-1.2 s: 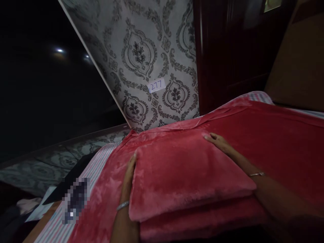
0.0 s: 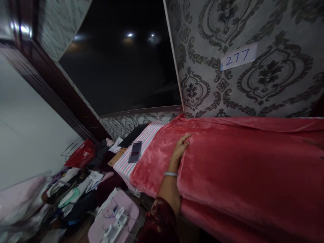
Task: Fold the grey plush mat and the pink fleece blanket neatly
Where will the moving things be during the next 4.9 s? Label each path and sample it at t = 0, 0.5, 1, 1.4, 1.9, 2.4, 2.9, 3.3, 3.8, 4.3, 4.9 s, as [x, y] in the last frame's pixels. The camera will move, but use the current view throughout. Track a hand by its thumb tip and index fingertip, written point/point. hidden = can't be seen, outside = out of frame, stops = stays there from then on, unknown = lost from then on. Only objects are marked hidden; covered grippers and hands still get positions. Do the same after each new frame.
folded pink fleece blanket: [248, 174] [260, 173] [254, 172] [253, 175] [260, 176] [254, 173] stops
left hand: [193, 142]/[193, 136] [192, 141]/[190, 134] [184, 174]/[182, 166] [183, 184]/[181, 178] [191, 191]/[183, 170] [191, 182]/[182, 175] [174, 183]/[170, 170] [173, 183]/[169, 172] [186, 188]/[181, 167] [211, 182]/[205, 163] [233, 163]/[220, 145]

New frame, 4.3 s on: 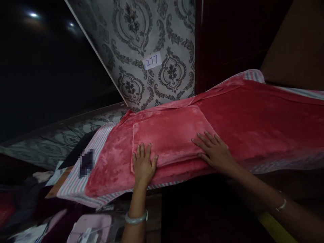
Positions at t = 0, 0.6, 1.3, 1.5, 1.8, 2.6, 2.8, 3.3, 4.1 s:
left hand: [154, 155]/[149, 145] [161, 136]/[154, 128] [157, 129]/[151, 125] [156, 129]/[150, 124] [155, 127]/[148, 123] [147, 125]/[143, 124] [147, 125]/[143, 124] [151, 121]/[146, 117] [165, 127]/[161, 122]
right hand: [196, 152]/[191, 141] [175, 131]/[172, 123] [173, 124]/[173, 118] [172, 123]/[172, 117] [172, 121]/[173, 115] [176, 114]/[177, 114] [176, 114]/[177, 114] [171, 114]/[171, 111] [166, 125]/[164, 121]

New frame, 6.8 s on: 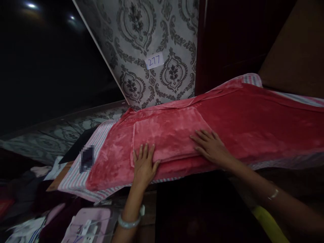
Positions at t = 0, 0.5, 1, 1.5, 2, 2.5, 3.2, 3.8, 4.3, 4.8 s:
left hand: [159, 158]/[155, 144] [152, 162]/[152, 150] [140, 165]/[147, 149] [136, 162]/[142, 149] [133, 168]/[141, 152] [161, 144]/[157, 131] [161, 131]/[156, 124] [157, 127]/[152, 122] [150, 127]/[145, 124] [150, 125]/[145, 122]
right hand: [193, 146]/[188, 137] [200, 152]/[193, 139] [210, 150]/[201, 134] [213, 146]/[201, 133] [217, 149]/[205, 137] [181, 136]/[177, 124] [168, 129]/[168, 121] [170, 123]/[170, 116] [176, 120]/[177, 115] [176, 119]/[178, 113]

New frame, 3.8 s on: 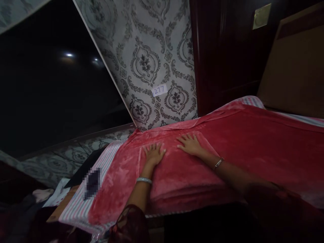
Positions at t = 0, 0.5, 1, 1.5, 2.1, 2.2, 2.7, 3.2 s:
left hand: [164, 150]/[160, 144] [158, 149]/[153, 145] [157, 147]/[152, 144] [177, 174]/[170, 161] unknown
right hand: [177, 146]/[177, 138] [183, 142]/[184, 136] [183, 141]/[184, 135] [183, 172]/[181, 158] [183, 172]/[181, 159] [184, 171]/[181, 158] [198, 194]/[187, 177] [201, 190]/[189, 177]

